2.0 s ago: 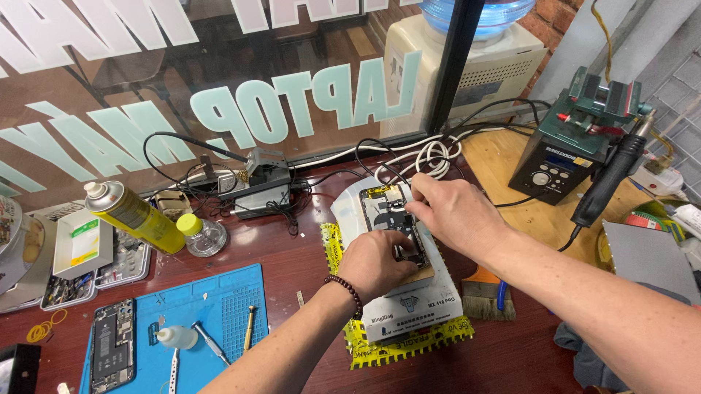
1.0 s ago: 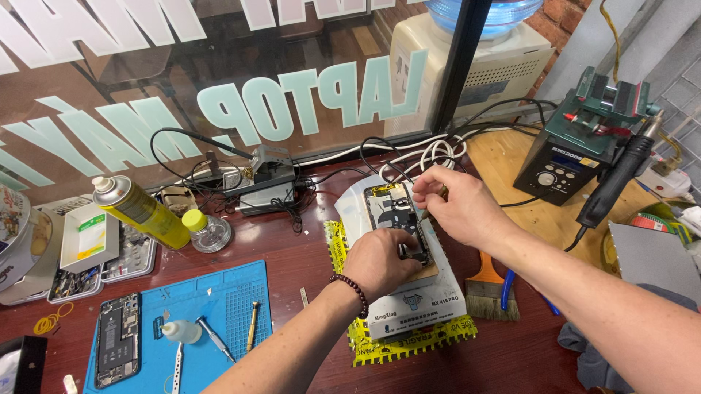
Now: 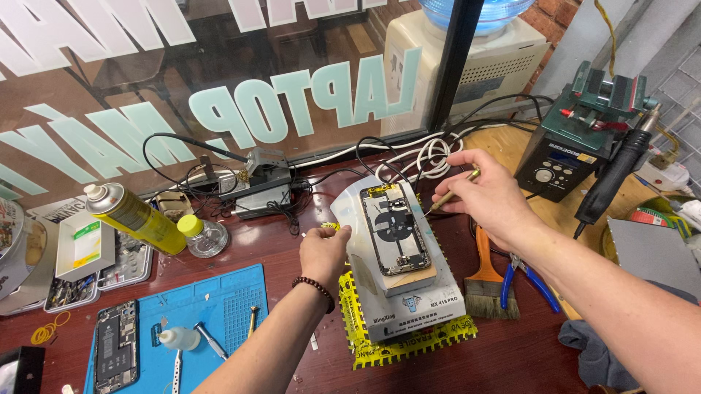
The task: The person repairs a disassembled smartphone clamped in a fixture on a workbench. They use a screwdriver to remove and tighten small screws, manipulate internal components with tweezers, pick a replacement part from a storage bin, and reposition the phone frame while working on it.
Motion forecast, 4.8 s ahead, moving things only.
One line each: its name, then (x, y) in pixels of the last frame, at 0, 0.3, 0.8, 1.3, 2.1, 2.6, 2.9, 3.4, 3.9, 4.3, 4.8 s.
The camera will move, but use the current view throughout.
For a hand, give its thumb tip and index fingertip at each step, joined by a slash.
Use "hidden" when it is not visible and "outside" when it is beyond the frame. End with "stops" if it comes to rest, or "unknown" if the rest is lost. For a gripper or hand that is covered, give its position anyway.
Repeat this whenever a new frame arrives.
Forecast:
open smartphone frame: (394, 229) (394, 229) (394, 229) (394, 229) (394, 229) (390, 218) (384, 217) stops
gold precision screwdriver: (451, 193) (442, 191) (407, 195) (431, 204) (465, 266) (450, 231) (453, 239) (441, 200) (428, 203) stops
left hand: (348, 228)/(338, 233) (375, 212)/(387, 222) (316, 241)/(315, 243) (257, 275)/(257, 270) (370, 239)/(366, 247) (369, 227)/(364, 231) (364, 226)/(360, 229) (412, 256)/(397, 240) (410, 258)/(398, 234) stops
right hand: (450, 183)/(447, 163) (443, 180)/(442, 163) (408, 179)/(407, 166) (435, 187)/(431, 171) (428, 234)/(424, 238) (426, 231)/(424, 233) (430, 239)/(432, 240) (443, 183)/(442, 183) (426, 199)/(428, 187) stops

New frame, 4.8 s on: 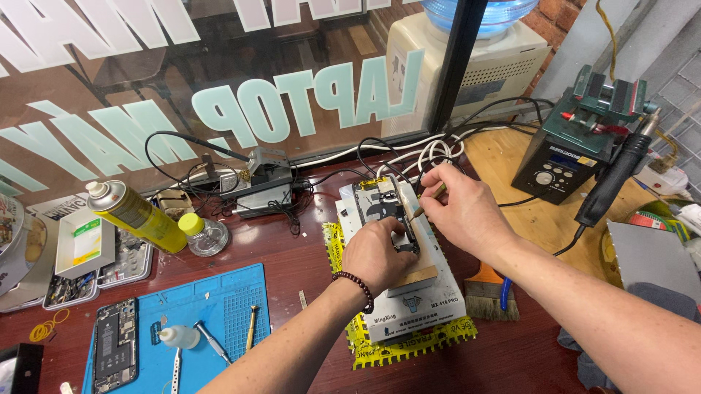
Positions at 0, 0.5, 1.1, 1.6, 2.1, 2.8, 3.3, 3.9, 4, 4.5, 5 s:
gold precision screwdriver: (428, 202) (424, 206) (418, 209) (413, 212) (410, 215) (434, 197) (410, 211) (415, 216) (419, 215) (441, 207) (444, 210)
left hand: (412, 260)/(400, 234) (413, 261)/(400, 234) (413, 261)/(400, 236) (412, 261)/(401, 236) (413, 260)/(401, 236) (414, 252)/(394, 227) (371, 245)/(367, 247) (240, 279)/(238, 277) (246, 278)/(244, 274) (241, 285)/(247, 276) (254, 278)/(248, 271)
right hand: (424, 197)/(429, 185) (425, 202)/(423, 185) (398, 199)/(420, 195) (414, 198)/(407, 193) (406, 201)/(405, 194) (432, 194)/(423, 181) (409, 208)/(402, 192) (410, 215)/(406, 201) (415, 214)/(410, 199) (439, 203)/(434, 189) (443, 207)/(439, 192)

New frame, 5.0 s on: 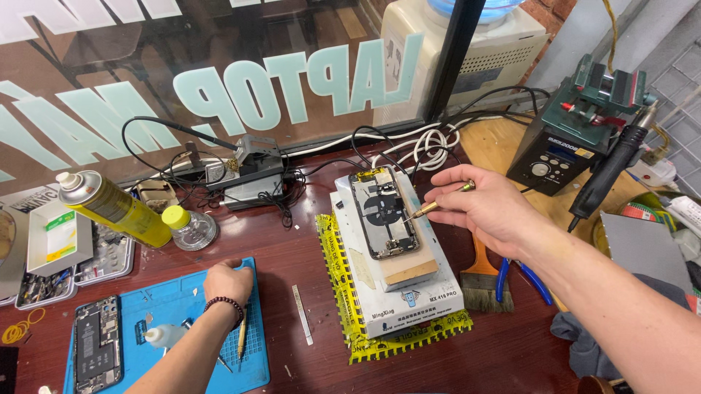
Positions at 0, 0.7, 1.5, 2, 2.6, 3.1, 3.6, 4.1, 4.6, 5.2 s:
gold precision screwdriver: (440, 201) (438, 208) (432, 211) (417, 216) (415, 215) (414, 215) (438, 201) (417, 205) (419, 210) hidden
left hand: (244, 271)/(238, 263) (355, 228)/(354, 221) (396, 250)/(392, 238) (395, 249)/(391, 237) (396, 248)/(390, 236) (393, 247)/(389, 233) (404, 226)/(404, 223) (381, 220)/(381, 220) (383, 222)/(386, 221) (369, 224)/(372, 211)
right hand: (440, 198)/(435, 184) (438, 204)/(434, 186) (431, 206)/(425, 190) (415, 204)/(404, 193) (412, 205)/(407, 197) (417, 203)/(412, 196) (436, 196)/(430, 181) (406, 219)/(405, 189) (404, 227)/(400, 204) (394, 223)/(396, 206)

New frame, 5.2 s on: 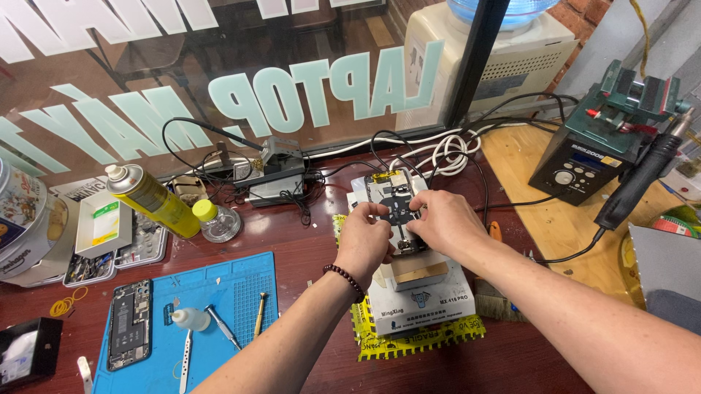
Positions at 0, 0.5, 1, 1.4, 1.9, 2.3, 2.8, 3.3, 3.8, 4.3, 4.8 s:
gold precision screwdriver: hidden hidden (455, 249) (422, 256) (445, 242) (453, 233) (486, 227) (480, 235) (458, 241) (458, 244) (469, 246)
left hand: (385, 226)/(388, 214) (400, 232)/(398, 222) (397, 218)/(393, 212) (363, 229)/(360, 221) (260, 268)/(257, 259) (261, 264)/(260, 252) (258, 266)/(262, 253) (323, 201)/(321, 195) (407, 210)/(403, 207) stops
right hand: (410, 227)/(413, 210) (415, 229)/(420, 226) (411, 200)/(411, 206) (367, 212)/(371, 220) (394, 193)/(395, 201) (409, 180)/(409, 185) (448, 174)/(448, 179) (452, 196)/(443, 183) (425, 233)/(424, 228) (425, 231)/(422, 226) (434, 209)/(433, 215)

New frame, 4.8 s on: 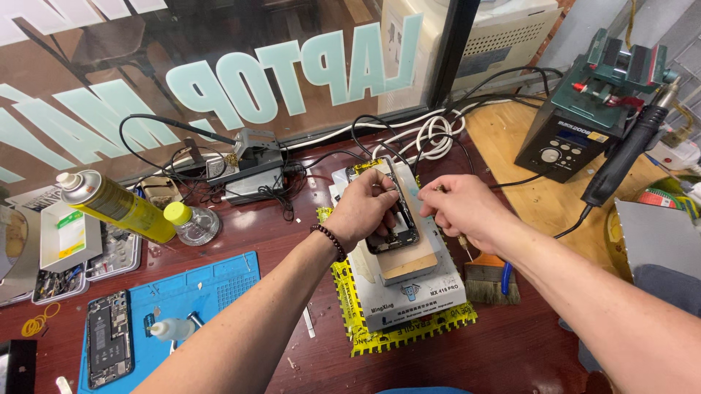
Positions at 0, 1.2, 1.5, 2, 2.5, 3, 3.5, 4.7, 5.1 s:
gold precision screwdriver: (458, 230) (430, 224) (422, 220) (420, 224) (419, 223) (419, 221) (422, 224) (468, 245) (467, 234)
left hand: (395, 193)/(391, 192) (391, 250)/(386, 224) (388, 251)/(385, 235) (388, 251)/(384, 238) (390, 250)/(382, 233) (390, 251)/(382, 236) (387, 228)/(383, 230) (387, 256)/(383, 235) (388, 249)/(382, 229)
right hand: (421, 194)/(420, 200) (418, 240)/(412, 229) (410, 237)/(408, 231) (410, 237)/(409, 232) (407, 235)/(408, 235) (405, 236)/(403, 236) (405, 235)/(402, 233) (416, 225)/(404, 210) (425, 189)/(421, 196)

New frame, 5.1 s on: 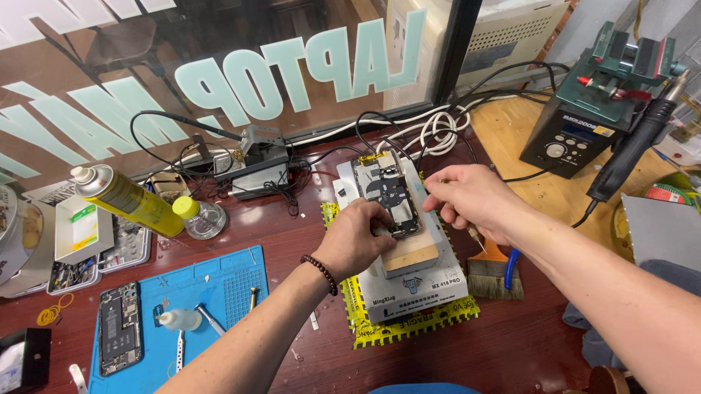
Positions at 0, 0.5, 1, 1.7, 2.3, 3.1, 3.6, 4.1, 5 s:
gold precision screwdriver: (469, 228) (412, 197) (279, 284) (276, 294) stops
silver-grey precision screwdriver: (211, 320) (211, 320) (211, 320) (211, 303) (422, 174) (426, 199) (387, 220) (374, 226) (381, 229)
left hand: (392, 244)/(386, 225) (375, 199)/(377, 199) (296, 286)/(292, 290) (251, 305)/(242, 313) (405, 219)/(390, 193) (396, 235)/(386, 223) (395, 234)/(390, 223) (396, 235)/(391, 223) (394, 230)/(397, 219)
right hand: (429, 185)/(425, 192) (402, 159)/(399, 168) (391, 174)/(383, 167) (426, 156)/(414, 157) (422, 171)/(426, 156) (422, 198)/(421, 161) (401, 200)/(398, 187) (406, 197)/(396, 191) (403, 190)/(407, 189)

